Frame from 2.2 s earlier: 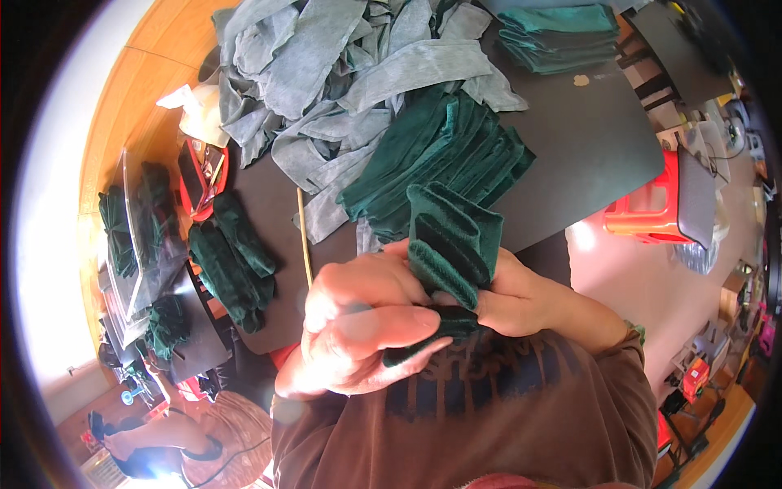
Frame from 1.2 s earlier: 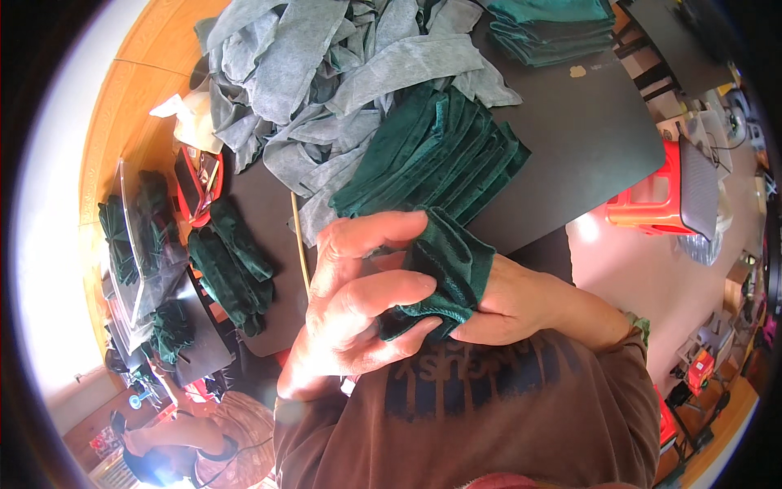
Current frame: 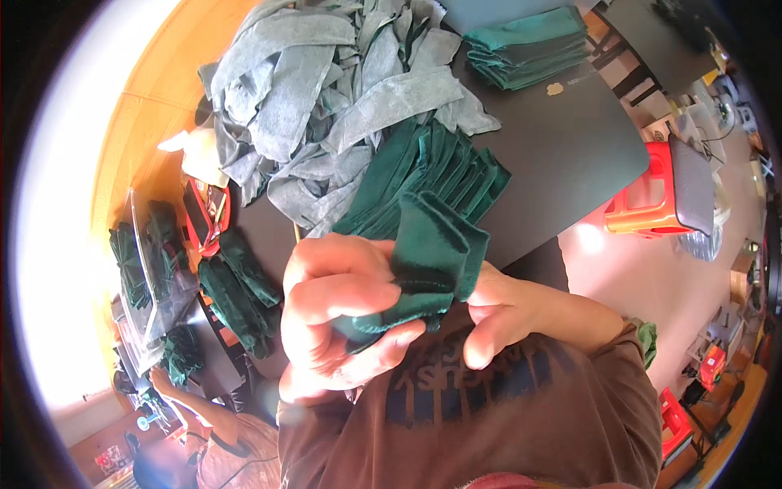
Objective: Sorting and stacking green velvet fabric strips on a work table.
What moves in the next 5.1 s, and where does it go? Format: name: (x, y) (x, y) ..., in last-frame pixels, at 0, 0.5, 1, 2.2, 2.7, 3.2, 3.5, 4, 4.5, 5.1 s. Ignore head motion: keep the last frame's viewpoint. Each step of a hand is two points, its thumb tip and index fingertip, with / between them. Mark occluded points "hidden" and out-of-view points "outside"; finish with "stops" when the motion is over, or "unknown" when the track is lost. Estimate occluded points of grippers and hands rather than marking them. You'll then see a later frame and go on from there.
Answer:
small bunch of green velvet strips: (430, 269) (500, 197) (531, 173) (556, 132) (557, 130) (557, 130) (557, 130) (557, 130) (557, 130) (565, 136)
left hand: (426, 352)/(374, 308) (472, 319)/(428, 165) (468, 236)/(466, 165) (521, 149)/(513, 113) (484, 67)/(488, 37) (488, 69)/(495, 43) (482, 72)/(492, 45) (491, 82)/(511, 49) (528, 130)/(541, 104) (524, 150)/(528, 115)
right hand: (465, 370)/(377, 268) (507, 203)/(456, 173) (591, 129)/(554, 102) (616, 134)/(623, 115) (556, 25)/(567, 25) (569, 19)/(573, 23) (570, 23)/(574, 27) (563, 28)/(567, 33) (598, 95)/(609, 77) (594, 148)/(603, 127)

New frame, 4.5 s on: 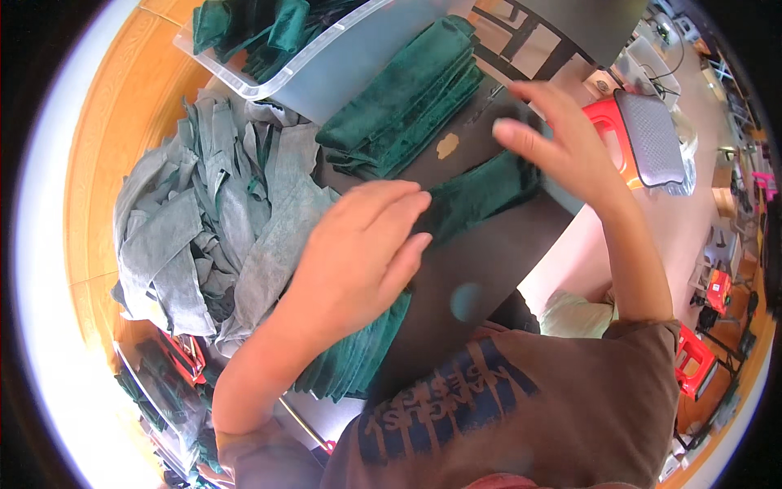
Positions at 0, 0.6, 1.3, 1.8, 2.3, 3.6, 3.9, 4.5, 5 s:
small bunch of green velvet strips: (464, 200) (471, 206) (391, 72) (392, 80) (408, 77) (382, 83) stops
left hand: (413, 241)/(422, 201) (425, 242)/(420, 195) (337, 113)/(327, 101) (348, 131)/(334, 97) (385, 136)/(378, 82) (382, 156)/(381, 87) (331, 237)/(326, 168) (311, 364)/(280, 345) (334, 357)/(319, 340)
right hand: (506, 134)/(519, 90) (516, 194)/(522, 164) (435, 12)/outside (429, 28)/(444, 7) (433, 30)/(438, 20) (414, 49)/(415, 43) (435, 36)/(432, 23) (395, 356)/(325, 340) (360, 335)/(309, 339)

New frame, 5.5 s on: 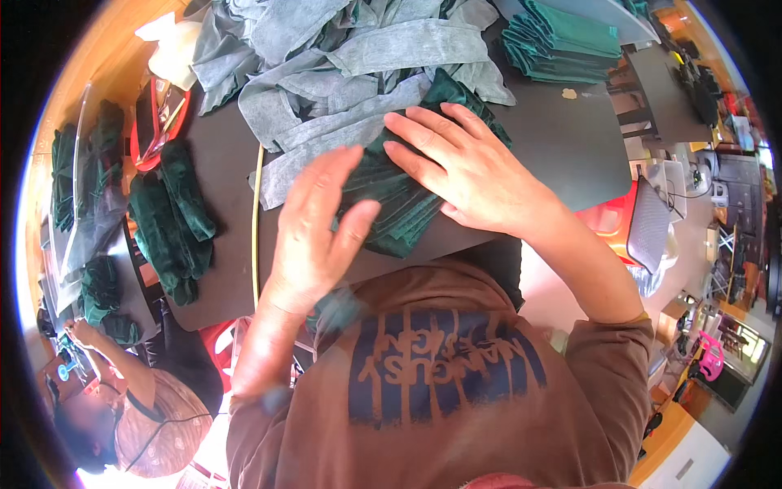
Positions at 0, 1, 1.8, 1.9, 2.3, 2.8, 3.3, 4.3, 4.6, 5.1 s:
thick bundle of green velvet strips: (403, 174) (559, 104) (501, 210) (503, 211) (495, 194) (504, 183) (513, 167) (438, 190) (446, 186) (445, 276)
left hand: (369, 207)/(354, 154) (335, 180)/(341, 150) (492, 316)/(465, 169) (498, 324)/(475, 166) (460, 267)/(455, 169) (462, 252)/(469, 172) (443, 232)/(438, 148) (387, 232)/(420, 155) (385, 231)/(415, 154) (373, 315)/(402, 206)
right hand: (445, 196)/(393, 146) (584, 104)/(571, 92) (555, 261)/(449, 201) (547, 268)/(450, 207) (497, 257)/(440, 199) (517, 230)/(477, 142) (555, 170)/(533, 98) (480, 203)/(457, 157) (495, 203)/(484, 149) (523, 300)/(506, 249)

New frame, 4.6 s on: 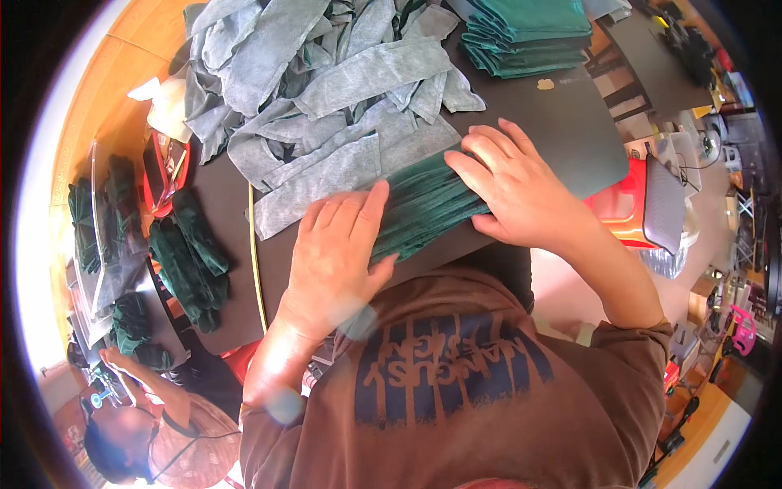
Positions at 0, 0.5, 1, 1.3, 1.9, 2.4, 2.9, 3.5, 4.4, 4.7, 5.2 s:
thick bundle of green velvet strips: (425, 203) (428, 291) (435, 318) (441, 232) (442, 210) (411, 226) (427, 232) (431, 228) (420, 248) (418, 251) (425, 256)
left hand: (375, 253)/(386, 180) (360, 332)/(376, 231) (377, 337)/(443, 248) (378, 268)/(303, 131) (412, 299)/(384, 272) (382, 316)/(367, 288) (405, 343)/(390, 352) (381, 300)/(340, 219) (398, 321)/(389, 298) (396, 319)/(381, 293) (401, 307)/(375, 286)
right hand: (481, 210)/(458, 161) (514, 305)/(492, 256) (465, 375)/(418, 272) (458, 310)/(447, 239) (459, 285)/(458, 213) (430, 306)/(431, 220) (433, 302)/(438, 218) (442, 292)/(451, 217) (449, 321)/(431, 231) (445, 312)/(427, 242) unknown

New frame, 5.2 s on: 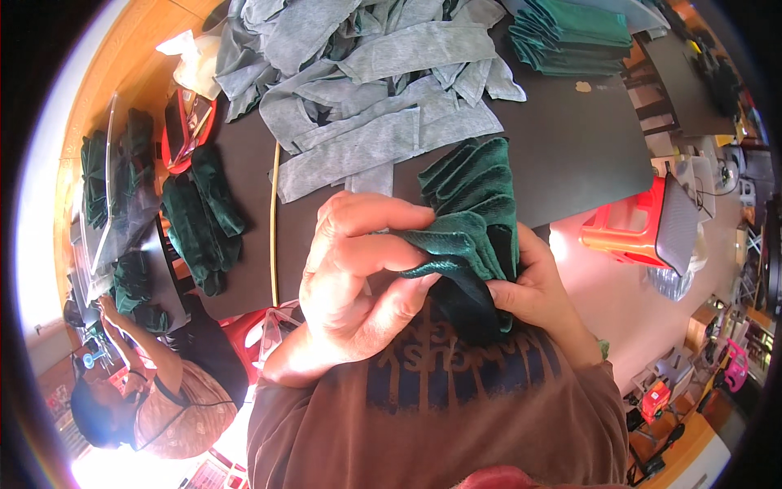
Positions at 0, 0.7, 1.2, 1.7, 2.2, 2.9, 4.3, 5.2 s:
thick bundle of green velvet strips: (467, 230) (459, 239) (459, 236) (467, 240) (498, 203) (491, 207) (458, 199) (455, 188)
left hand: (434, 281)/(413, 254) (410, 292)/(406, 259) (404, 272)/(412, 254) (380, 440)/(416, 426) (446, 386)/(461, 308) (459, 307)/(475, 260) (425, 252)/(434, 187) (415, 246)/(418, 186)

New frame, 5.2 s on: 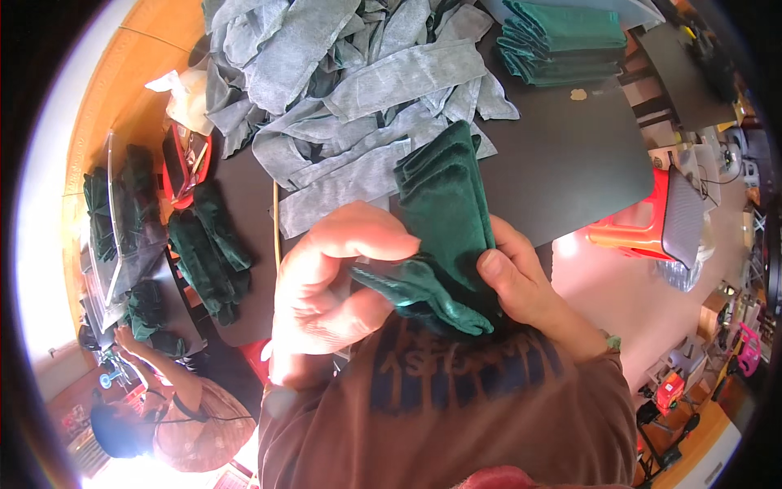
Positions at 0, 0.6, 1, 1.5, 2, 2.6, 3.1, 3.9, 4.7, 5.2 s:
thick bundle of green velvet strips: (442, 232) (453, 253) (441, 264) (429, 250) (441, 233) (449, 235) (450, 238) (455, 231) (436, 244) (436, 242)
left hand: (404, 297)/(401, 248) (405, 360)/(411, 304) (388, 369)/(379, 315) (392, 321)/(365, 274) (404, 318)/(359, 304) (401, 320)/(377, 302) (390, 373)/(383, 312) (393, 318)/(394, 286) (378, 337)/(377, 276) (391, 325)/(394, 302)
right hand: (478, 258)/(443, 228) (451, 301)/(466, 249) (449, 328)/(447, 261) (441, 317)/(445, 253) (454, 299)/(456, 236) (466, 282)/(478, 220) (472, 281)/(486, 216) (478, 273)/(489, 208) (472, 274)/(473, 213) (472, 273)/(470, 207)

